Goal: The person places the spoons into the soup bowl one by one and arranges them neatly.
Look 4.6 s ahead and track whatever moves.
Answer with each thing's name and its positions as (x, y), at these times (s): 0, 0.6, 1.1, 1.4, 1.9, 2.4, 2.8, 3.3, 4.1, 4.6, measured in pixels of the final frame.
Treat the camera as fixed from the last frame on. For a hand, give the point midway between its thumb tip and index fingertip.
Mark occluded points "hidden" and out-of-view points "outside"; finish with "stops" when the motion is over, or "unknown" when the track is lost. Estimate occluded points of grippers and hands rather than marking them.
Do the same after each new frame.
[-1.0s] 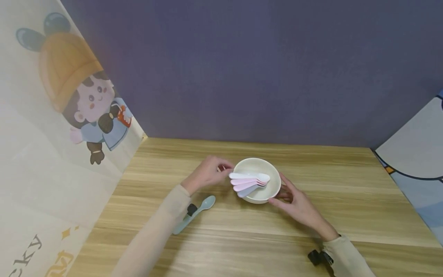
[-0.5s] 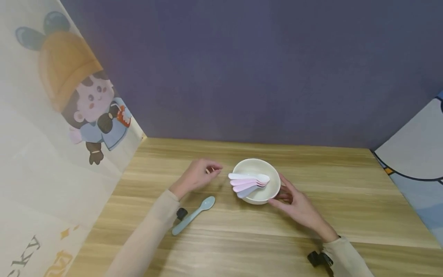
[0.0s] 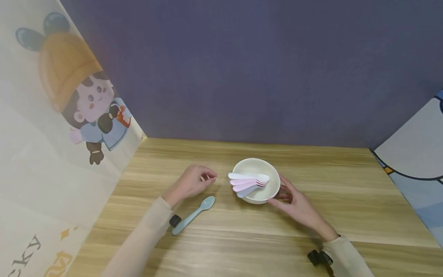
light blue plastic spoon: (194, 215) (194, 215) (194, 215) (194, 215) (194, 214) (195, 213) (195, 212) (195, 208) (194, 200) (196, 190)
left hand: (217, 179) (209, 191) (203, 203) (201, 210) (201, 214) (200, 216) (200, 215) (200, 210) (200, 202) (201, 193)

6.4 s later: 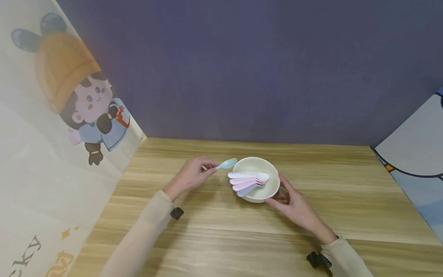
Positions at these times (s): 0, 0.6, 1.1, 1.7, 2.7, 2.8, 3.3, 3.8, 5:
light blue plastic spoon: (214, 168) (221, 166) (228, 166) (233, 167) (242, 169) (244, 170) (245, 170) (246, 171) (249, 173)
left hand: (220, 169) (227, 167) (234, 168) (238, 169) (246, 172) (248, 172) (249, 173) (248, 172) (245, 171)

